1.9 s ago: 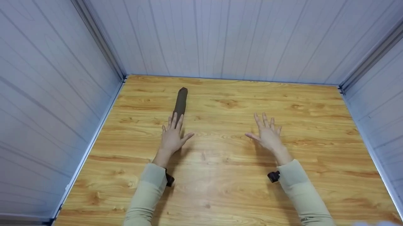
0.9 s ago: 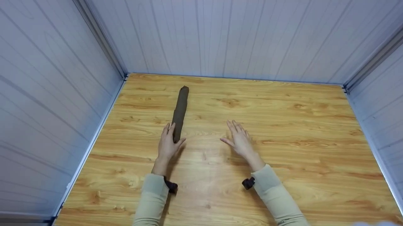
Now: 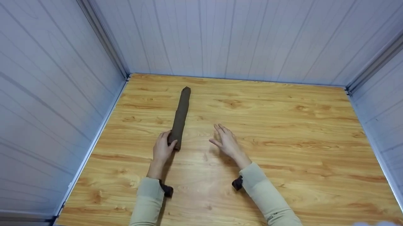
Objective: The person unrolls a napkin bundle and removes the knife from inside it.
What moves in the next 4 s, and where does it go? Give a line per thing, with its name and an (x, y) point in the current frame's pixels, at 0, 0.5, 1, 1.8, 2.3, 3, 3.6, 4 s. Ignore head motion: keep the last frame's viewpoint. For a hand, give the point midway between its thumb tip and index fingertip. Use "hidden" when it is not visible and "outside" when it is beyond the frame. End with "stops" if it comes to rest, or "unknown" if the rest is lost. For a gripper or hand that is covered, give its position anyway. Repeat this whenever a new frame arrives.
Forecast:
left hand: (172, 134) (166, 134) (162, 135) (161, 137) stops
right hand: (210, 131) (201, 133) (190, 134) (180, 135) (174, 134) (169, 132) unknown

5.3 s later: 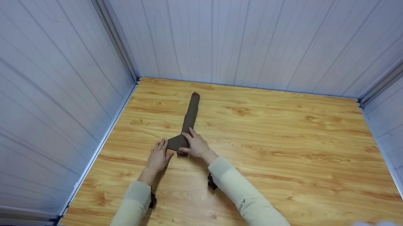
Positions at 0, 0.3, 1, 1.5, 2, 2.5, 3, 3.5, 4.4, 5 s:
dark brown cloth napkin: (188, 125) (188, 124) (188, 122) (188, 122) (190, 124) (193, 126) (196, 128) stops
right hand: (179, 139) (176, 139) (173, 138) (175, 137) (179, 136) (185, 137) (192, 138) (197, 140) (191, 135) (189, 135)

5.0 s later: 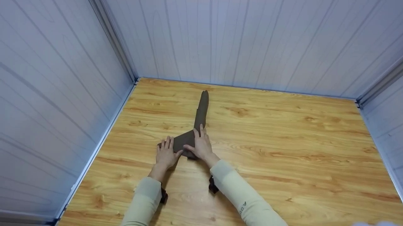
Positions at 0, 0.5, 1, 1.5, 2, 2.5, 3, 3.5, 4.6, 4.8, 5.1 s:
dark brown cloth napkin: (197, 128) (198, 128) (196, 134) (198, 134) (201, 136) (202, 137) (200, 137) (200, 137) (203, 137) stops
right hand: (187, 136) (191, 136) (193, 136) (199, 136) (205, 138) (206, 141) (197, 141) (197, 142) (207, 141) (208, 141) (213, 142)

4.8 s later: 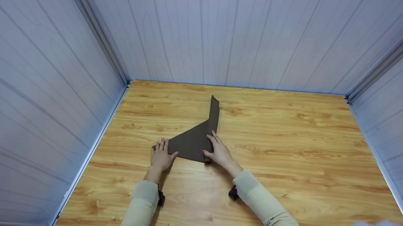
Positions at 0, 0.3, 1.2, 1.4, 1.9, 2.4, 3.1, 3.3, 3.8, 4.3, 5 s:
dark brown cloth napkin: (198, 137) (200, 137) (203, 137) (203, 137) (203, 138) (203, 137) (205, 137) (205, 137) (207, 137) stops
right hand: (203, 141) (208, 142) (218, 145) (217, 143) (207, 141) (207, 144) (212, 143) (214, 143) (222, 144) (230, 147) (218, 145)

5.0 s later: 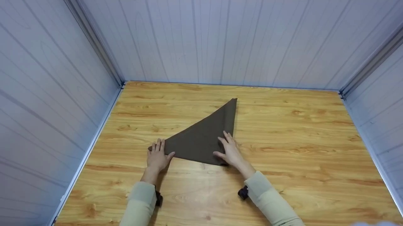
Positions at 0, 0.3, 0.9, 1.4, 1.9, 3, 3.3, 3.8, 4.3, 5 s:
dark brown cloth napkin: (206, 137) (206, 138) (207, 137) (208, 138) (209, 137) (211, 137) (211, 138) (212, 137) (213, 137) (215, 138)
right hand: (214, 144) (214, 145) (218, 145) (224, 144) (232, 145) (232, 142) (229, 142) (233, 142) (240, 141) (250, 146)

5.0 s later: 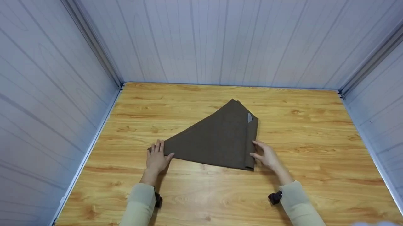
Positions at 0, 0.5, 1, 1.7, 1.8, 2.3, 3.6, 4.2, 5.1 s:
dark brown cloth napkin: (215, 138) (215, 138) (215, 138) (216, 138) (217, 138) (218, 138) (221, 139) stops
silver table knife: (249, 119) (250, 119) (249, 119) (252, 119) (253, 119) (256, 122) (265, 126) (266, 127) (272, 132)
right hand: (249, 146) (244, 146) (239, 147) (247, 147) (248, 148) (258, 150) (254, 152) (260, 152) (272, 155)

